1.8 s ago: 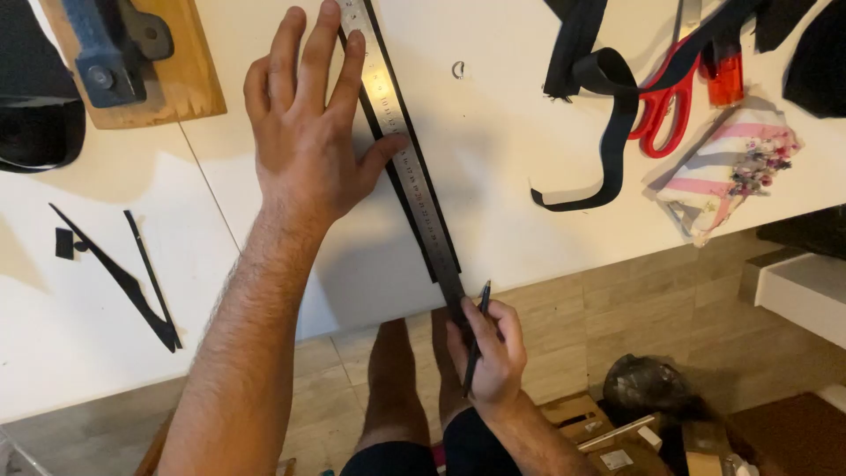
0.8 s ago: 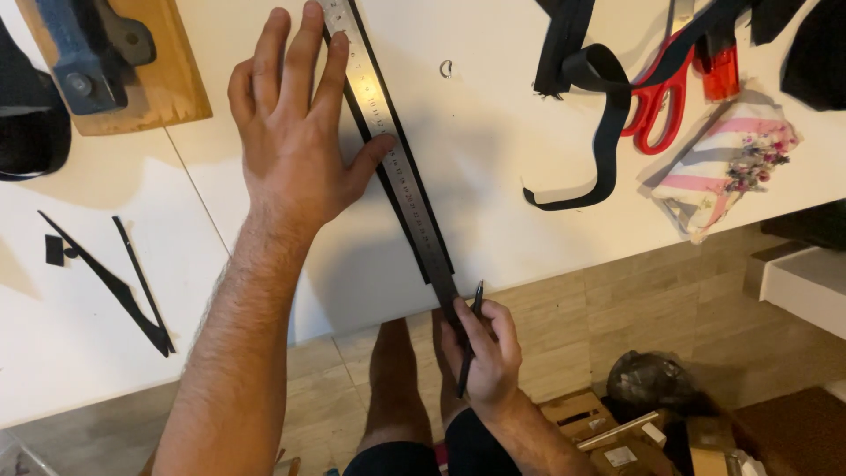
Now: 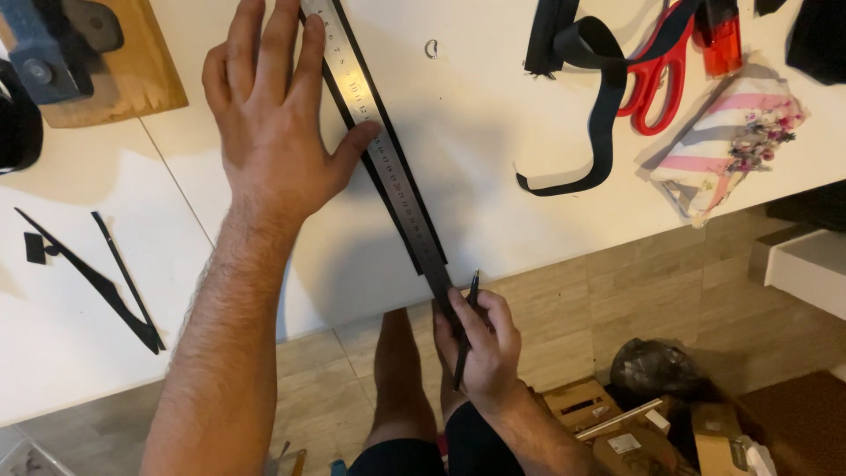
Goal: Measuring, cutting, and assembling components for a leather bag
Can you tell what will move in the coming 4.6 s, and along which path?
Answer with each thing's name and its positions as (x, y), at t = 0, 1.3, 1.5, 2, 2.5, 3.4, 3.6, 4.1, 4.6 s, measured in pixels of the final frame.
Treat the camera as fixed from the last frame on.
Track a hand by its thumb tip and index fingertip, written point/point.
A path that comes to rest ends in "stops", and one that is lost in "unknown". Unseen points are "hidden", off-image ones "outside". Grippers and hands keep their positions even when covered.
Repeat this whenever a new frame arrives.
black pen: (465, 331) (473, 338) (473, 337) (494, 346) (489, 330) (468, 343) stops
right hand: (442, 313)/(453, 290) (442, 322)/(458, 300) (442, 322)/(459, 299) (476, 336)/(486, 317) (471, 324)/(474, 296) (445, 319)/(457, 306) stops

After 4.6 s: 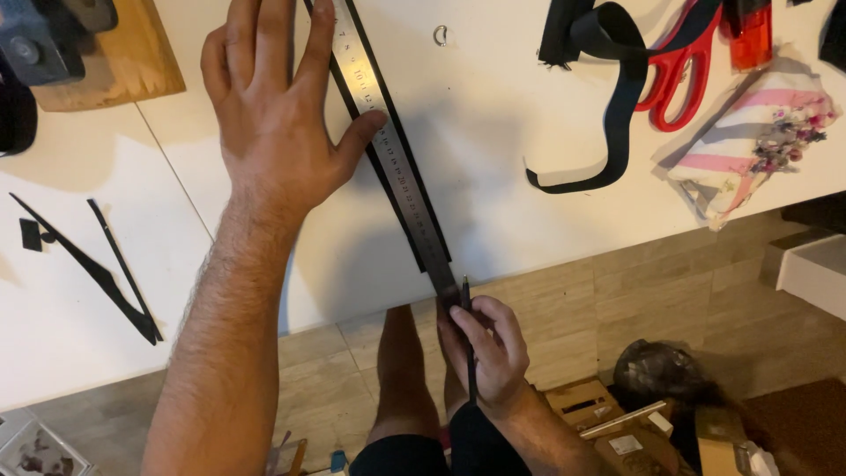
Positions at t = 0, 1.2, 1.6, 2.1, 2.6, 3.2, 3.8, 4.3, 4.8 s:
steel ruler: (394, 160) (398, 163) (388, 157) (363, 150) (354, 139) (352, 141) (370, 160) (559, 164) (563, 284)
black pen: (469, 342) (496, 323) (467, 278) (421, 142) (404, 68) (566, 120) outside stops
black leather strip: (399, 130) (399, 130) (399, 130) (399, 130) (399, 130) (399, 130) (399, 130) (399, 130) (401, 171)
left hand: (396, 104)/(324, 2) (387, 117)/(328, 7) (386, 114)/(325, 2) (374, 124)/(319, 6) (375, 119)/outside (387, 107)/outside (351, 71)/outside (295, 67)/outside (330, 34)/(330, 22)
right hand: (443, 318)/(456, 310) (473, 301)/(474, 294) (442, 251)/(444, 249) (375, 94)/(380, 99) (341, 6)/(348, 7) (512, 98)/(512, 102) (454, 330)/(485, 305) (595, 333)/(594, 323) (609, 387)/(600, 380)

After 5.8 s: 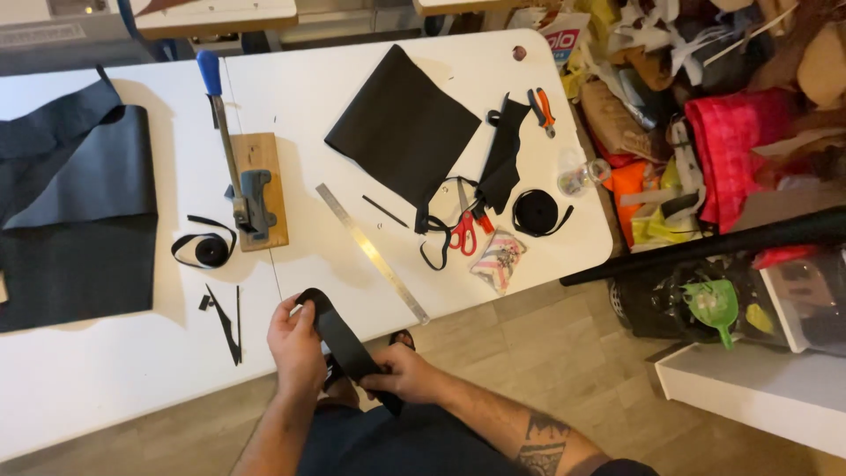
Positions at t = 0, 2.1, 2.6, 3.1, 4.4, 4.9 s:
black leather strip: (344, 344) hidden hidden outside outside outside
right hand: (359, 383)/(368, 388) outside outside outside outside outside

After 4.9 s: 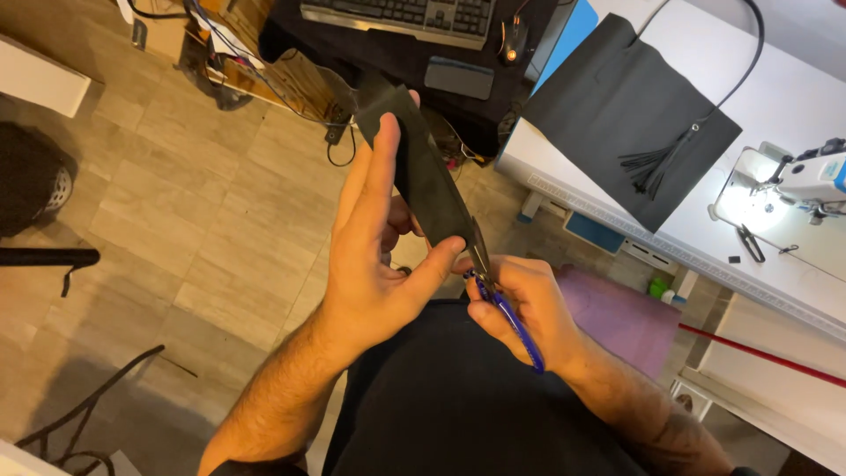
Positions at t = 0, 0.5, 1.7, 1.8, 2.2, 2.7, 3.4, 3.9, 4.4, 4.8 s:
black leather strip: (420, 161) (431, 164) (417, 183) (415, 186) (415, 190) (411, 186) (409, 180) (409, 177) (399, 172) (415, 181)
blue-handled scissors: (494, 294) (503, 280) (473, 297) (471, 301) (467, 302) (461, 294) (455, 281) stops
left hand: (461, 232)/(388, 118) (473, 239)/(398, 127) (461, 257)/(385, 150) (460, 260)/(383, 152) (460, 264)/(384, 156) (456, 261)/(384, 155) (453, 255)/(381, 150) (457, 251)/(383, 146) (425, 224)/(374, 142) (442, 241)/(397, 162)
right hand: (469, 305)/(477, 305) (484, 311)/(490, 307) (465, 317)/(478, 317) (463, 318)/(476, 318) (459, 319)/(475, 322) (460, 315)/(465, 317) (456, 305)/(453, 299) (455, 301)/(454, 301) (456, 312)/(445, 304) (457, 309)/(472, 317)

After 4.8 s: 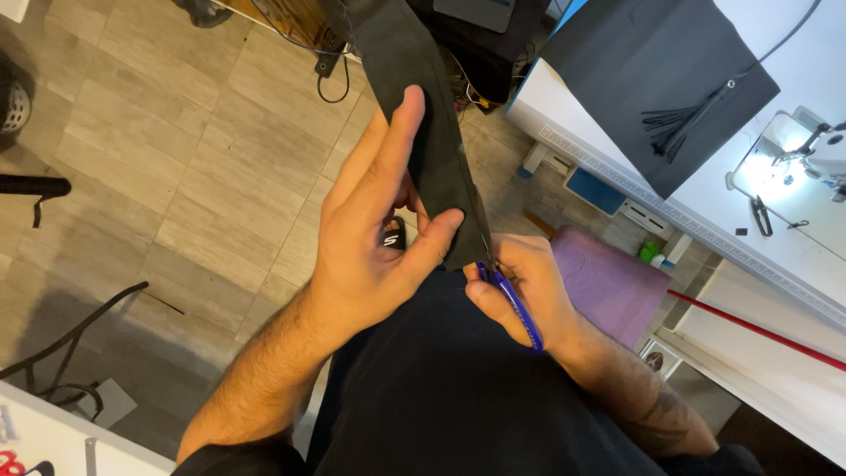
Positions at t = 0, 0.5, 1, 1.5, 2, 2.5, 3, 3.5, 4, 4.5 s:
black leather strip: (431, 130) (436, 136) (437, 135) (435, 130) (425, 116) (440, 130) (448, 131) (445, 133) (451, 134) (462, 141)
left hand: (457, 205)/(411, 103) (459, 211)/(417, 110) (460, 212)/(418, 112) (457, 202)/(409, 93) (445, 181)/(399, 82) (456, 200)/(420, 110) (462, 203)/(429, 113) (463, 206)/(424, 105) (457, 185)/(428, 105) (468, 203)/(444, 126)
right hand: (466, 282)/(481, 290) (468, 277)/(480, 286) (467, 273)/(488, 294) (468, 271)/(467, 279) (466, 284)/(478, 291) (466, 279)/(487, 284) (468, 271)/(484, 285) (468, 271)/(487, 293) (476, 284)/(484, 285) (476, 275)/(491, 282)

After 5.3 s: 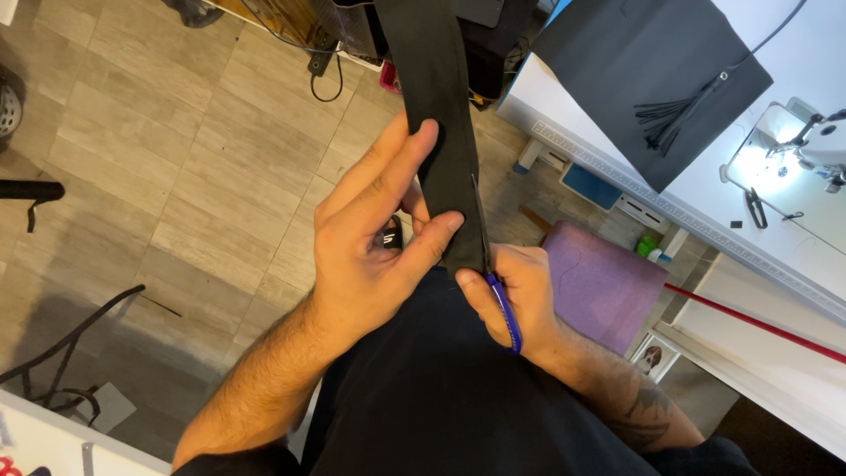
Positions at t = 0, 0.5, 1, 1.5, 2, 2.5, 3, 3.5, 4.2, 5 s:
black leather strip: (447, 139) (433, 144) (447, 155) (454, 159) (440, 165) (463, 172) (479, 172) (461, 160) (454, 165) (461, 170)
blue-handled scissors: (490, 272) (487, 281) (491, 280) (493, 283) (490, 292) (502, 293) (509, 284) (496, 278) stops
left hand: (455, 209)/(427, 134) (450, 190)/(410, 101) (468, 220)/(430, 132) (473, 229)/(439, 139) (452, 205)/(410, 109) (477, 209)/(442, 116) (488, 209)/(468, 121) (462, 186)/(439, 108) (457, 188)/(425, 108) (465, 192)/(434, 112)
right hand: (463, 271)/(479, 291) (460, 292)/(479, 296) (459, 286)/(476, 290) (463, 279)/(483, 299) (460, 281)/(476, 308) (471, 286)/(485, 299) (474, 271)/(483, 289) (464, 260)/(489, 284) stops

